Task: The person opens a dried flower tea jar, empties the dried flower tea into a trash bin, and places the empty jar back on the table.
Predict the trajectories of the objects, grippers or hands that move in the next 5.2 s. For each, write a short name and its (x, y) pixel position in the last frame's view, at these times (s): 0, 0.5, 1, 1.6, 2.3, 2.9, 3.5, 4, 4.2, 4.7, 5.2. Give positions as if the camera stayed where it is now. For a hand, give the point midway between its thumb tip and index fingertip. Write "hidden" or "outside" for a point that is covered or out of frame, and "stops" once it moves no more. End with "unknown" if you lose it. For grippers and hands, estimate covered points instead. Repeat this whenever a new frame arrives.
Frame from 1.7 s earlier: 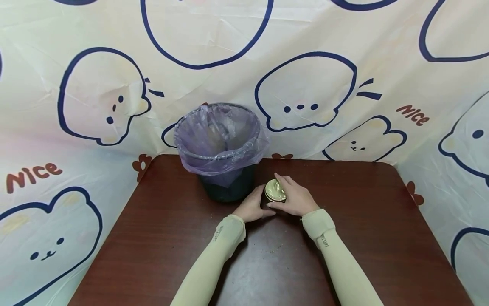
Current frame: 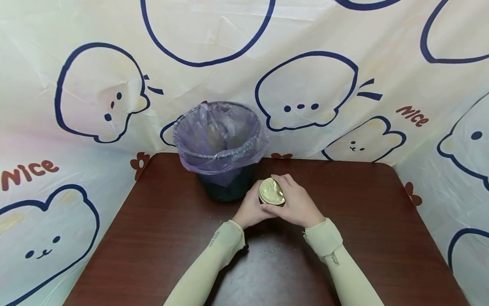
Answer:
right hand: (262, 191) (260, 193) (259, 195) (259, 199) (267, 198) (275, 195) (266, 195) (275, 193) (277, 194) (269, 194) (269, 196)

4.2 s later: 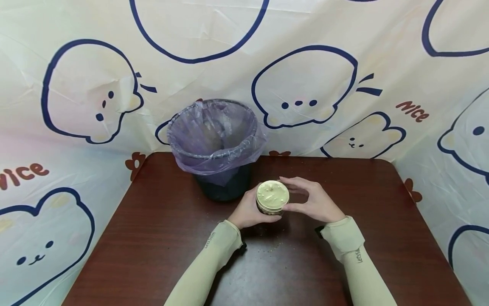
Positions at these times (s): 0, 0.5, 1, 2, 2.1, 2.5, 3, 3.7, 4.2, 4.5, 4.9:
gold jar lid: (273, 195) (273, 195) (273, 195) (273, 196) (274, 196) (274, 196) (275, 197) (275, 200) (279, 198) stops
right hand: (276, 194) (267, 194) (267, 196) (272, 192) (268, 193) (264, 195) (267, 195) (260, 200) (264, 199) stops

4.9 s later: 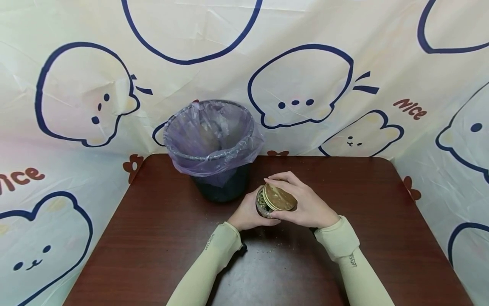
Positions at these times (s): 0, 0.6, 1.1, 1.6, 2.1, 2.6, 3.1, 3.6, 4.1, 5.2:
gold jar lid: (280, 198) (283, 195) (295, 188) (311, 174) (309, 174) (308, 177) (306, 186) (310, 191) (306, 193) (303, 190)
dried flower tea buds: (262, 203) (265, 200) (270, 200) stops
right hand: (263, 199) (267, 194) (280, 188) (298, 173) (303, 173) (304, 179) (302, 189) (303, 191) (301, 194) (298, 193)

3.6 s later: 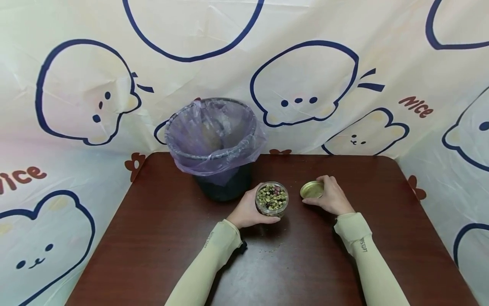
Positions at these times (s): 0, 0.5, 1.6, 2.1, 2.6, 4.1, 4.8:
small clear tea jar: (272, 201) (271, 201) (273, 203) (273, 203) (274, 204) (261, 187) (229, 149)
dried flower tea buds: (272, 197) (271, 199) (273, 200) (273, 200) (274, 201) (261, 183) (229, 144)
left hand: (272, 202) (272, 203) (274, 204) (274, 205) (275, 205) (264, 189) (232, 148)
right hand: (305, 190) (303, 193) (301, 192) (301, 192) (301, 191) (285, 146) (238, 134)

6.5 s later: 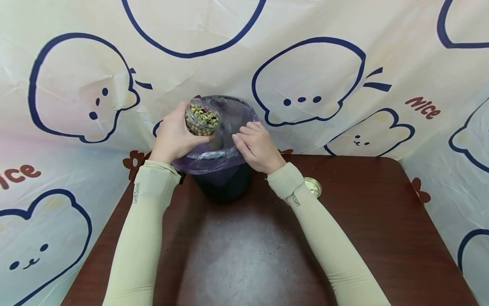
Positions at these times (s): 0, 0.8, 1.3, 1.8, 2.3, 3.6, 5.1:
dried flower tea buds: (202, 118) (204, 124) (207, 127) (206, 126) (206, 128) stops

